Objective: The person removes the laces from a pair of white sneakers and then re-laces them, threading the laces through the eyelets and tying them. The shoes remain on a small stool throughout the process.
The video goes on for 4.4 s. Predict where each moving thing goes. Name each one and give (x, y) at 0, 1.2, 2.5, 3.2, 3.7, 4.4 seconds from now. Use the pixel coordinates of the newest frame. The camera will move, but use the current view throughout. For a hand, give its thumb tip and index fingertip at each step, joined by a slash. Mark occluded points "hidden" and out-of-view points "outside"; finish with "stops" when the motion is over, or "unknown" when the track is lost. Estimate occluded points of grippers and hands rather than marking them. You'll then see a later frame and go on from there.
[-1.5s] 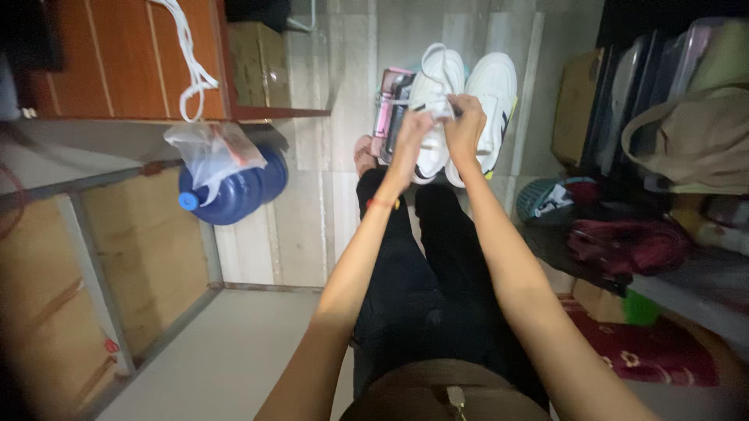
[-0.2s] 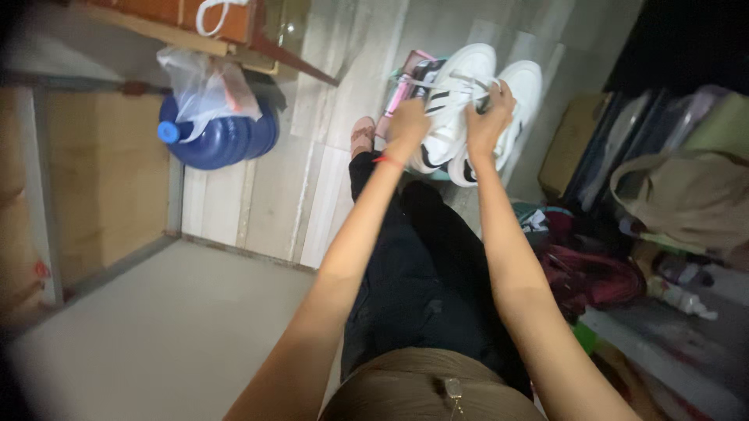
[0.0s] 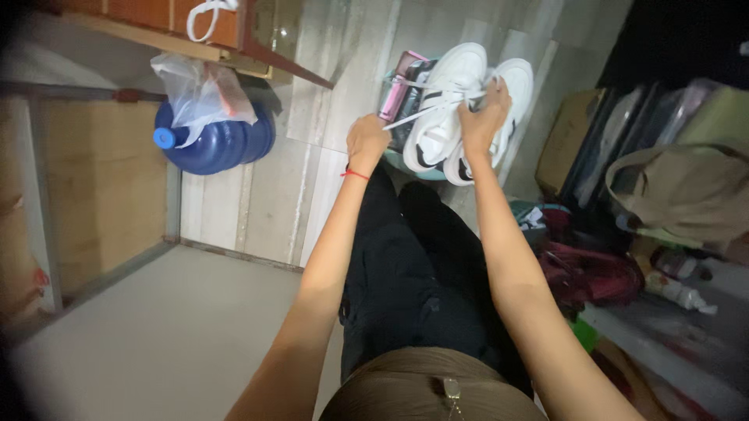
white shoelace: (431, 109) (451, 96) (472, 84) (470, 67) (479, 46) (449, 87)
left hand: (382, 132)/(378, 127) (452, 94)/(447, 84) (465, 86)/(472, 68) (442, 100)/(442, 89) (438, 99)/(439, 86) (443, 88)/(442, 79)
right hand: (463, 105)/(491, 81) (463, 104)/(468, 88) (474, 80)/(469, 84) (495, 49)/(490, 65) (528, 10)/(519, 31) (457, 101)/(460, 99)

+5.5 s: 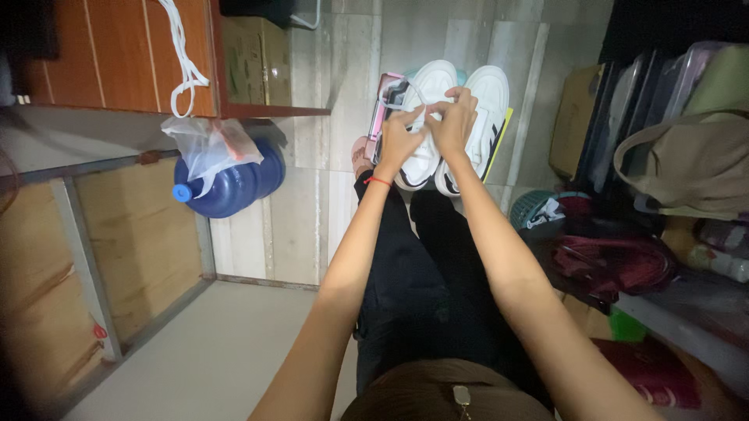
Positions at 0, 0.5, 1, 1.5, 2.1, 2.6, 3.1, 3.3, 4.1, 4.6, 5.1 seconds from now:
white shoelace: (417, 103) (420, 103) (456, 118) (523, 137) (567, 158) (566, 155) (586, 163) (576, 157) (569, 142) (541, 120) (501, 103)
left hand: (422, 130)/(420, 105) (421, 131)/(395, 98) (415, 123)/(386, 98) (423, 126)/(407, 94) (423, 131)/(421, 107) (428, 132)/(422, 97) (442, 125)/(440, 123) (456, 120)/(456, 122) (451, 120)/(449, 121) (552, 122)/(528, 125) (519, 100)/(503, 96)
right hand: (428, 116)/(429, 112) (438, 105)/(445, 97) (518, 138)/(522, 136) (634, 177)/(639, 178) (702, 219)/(709, 222) (728, 227)/(724, 230) (728, 236)/(736, 233) (722, 226)/(729, 224) (729, 198)/(730, 200) (537, 143)/(564, 115) (510, 112)/(515, 103)

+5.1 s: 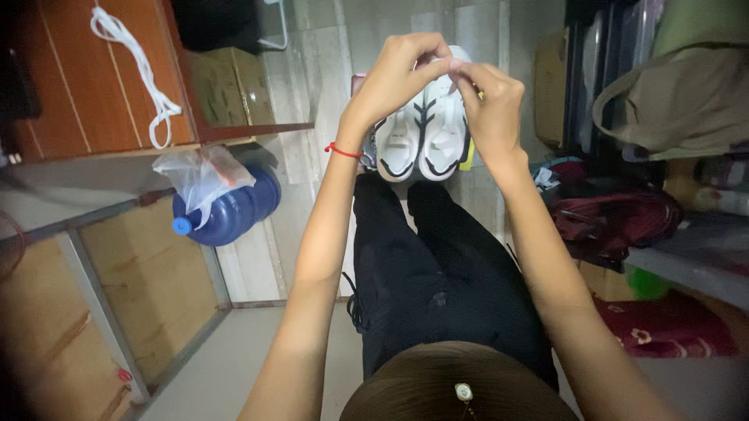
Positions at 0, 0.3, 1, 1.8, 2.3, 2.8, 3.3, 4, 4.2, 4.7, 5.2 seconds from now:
white shoelace: (442, 70) (417, 61) (402, 108) (403, 106) (403, 101) (407, 102) (383, 108) (343, 124) (324, 138) (316, 153) (374, 115)
left hand: (457, 63)/(443, 62) (421, 41)/(408, 44) (399, 118)/(397, 106) (400, 111)/(398, 104) (399, 110)/(397, 106) (386, 111)/(383, 111) (346, 132)/(347, 132) (267, 157)/(266, 160) (245, 178)/(246, 180) (233, 206)/(231, 210) (363, 130)/(362, 125)
right hand: (455, 77)/(457, 68) (435, 94)/(438, 90) (406, 96)/(409, 98) (407, 95)/(414, 97) (407, 100)/(414, 100) (435, 88)/(442, 79) (420, 97)/(422, 94) (386, 122)/(401, 101) (385, 122)/(395, 102) (384, 123)/(393, 104) (393, 106)/(398, 100)

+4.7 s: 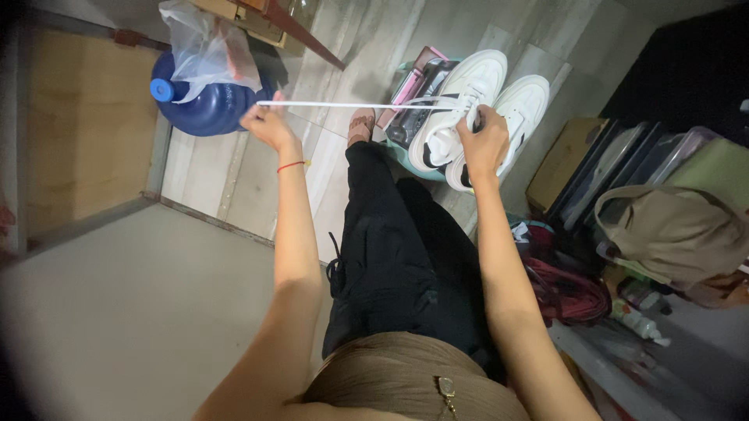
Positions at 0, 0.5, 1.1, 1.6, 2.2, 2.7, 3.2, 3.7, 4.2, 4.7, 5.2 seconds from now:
white shoelace: (369, 105) (456, 107) (475, 106) (471, 101) (485, 93) (494, 74) (518, 65) (534, 62) (507, 63) (496, 44) (469, 90)
left hand: (260, 105)/(257, 107) (438, 113)/(439, 108) (468, 106)/(462, 101) (471, 70)/(476, 68) (477, 93)/(484, 80) (456, 95)/(462, 80) (445, 111)/(453, 96) (442, 116)/(456, 101) (487, 94)/(499, 77) (455, 96)/(460, 80) (458, 102)/(458, 78)
right hand: (463, 120)/(482, 108) (479, 110)/(485, 108) (481, 116)/(486, 103) (476, 105)/(471, 103) (486, 88)/(483, 97) (517, 66)/(508, 80) (557, 49)/(543, 53) (565, 41)/(552, 50) (524, 65)/(519, 76) (531, 58)/(542, 54) (468, 113)/(472, 116)

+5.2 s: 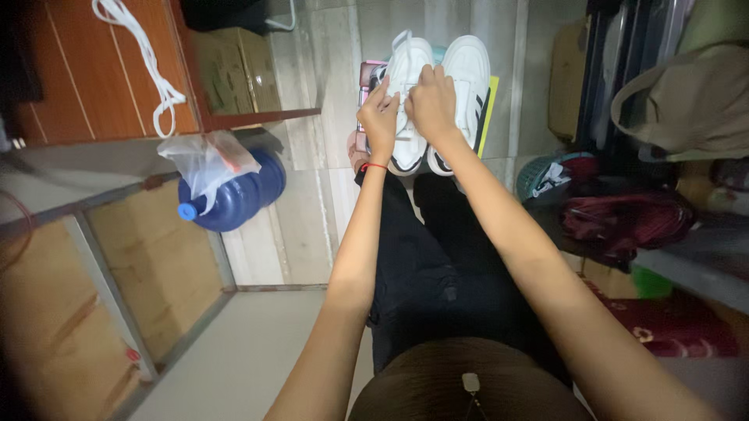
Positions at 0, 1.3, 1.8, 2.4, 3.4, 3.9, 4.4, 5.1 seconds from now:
white shoelace: (400, 82) (397, 84) (399, 86) (431, 103) (563, 118) (547, 108) (451, 98) (433, 86)
left hand: (397, 97)/(386, 77) (398, 107)/(391, 90) (403, 113)/(378, 94) (401, 109)/(366, 94) (408, 116)/(399, 103) (422, 105)/(419, 114) (455, 85)/(443, 92) (436, 75)/(429, 79)
right hand: (411, 102)/(417, 102) (403, 110)/(405, 102) (410, 106)/(413, 106) (496, 110)/(496, 99) (716, 150)/(728, 134) (696, 119)/(711, 110) (451, 113)/(459, 89) (439, 87)/(437, 77)

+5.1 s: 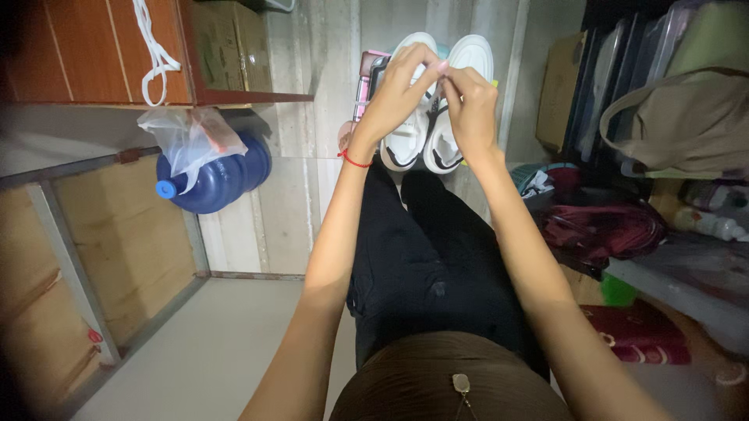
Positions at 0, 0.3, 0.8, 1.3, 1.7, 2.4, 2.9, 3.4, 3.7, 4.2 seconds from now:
white shoelace: (438, 77) (426, 79) (437, 64) (421, 89) (420, 88) (409, 91) (367, 113) (334, 129) (356, 130) (412, 95)
left hand: (442, 66)/(434, 70) (424, 52)/(417, 57) (421, 62)/(416, 47) (415, 113)/(418, 102) (409, 107)/(407, 109) (388, 107)/(387, 111) (296, 145)/(297, 141) (259, 169)/(249, 167) (280, 156)/(277, 158) (408, 100)/(403, 95)
right hand: (443, 79)/(442, 69) (434, 96)/(434, 90) (431, 95)/(433, 99) (425, 95)/(429, 92) (438, 87)/(450, 79) (415, 130)/(433, 87) (413, 127)/(431, 87) (413, 124)/(408, 99) (413, 123)/(412, 93) (423, 127)/(425, 103)

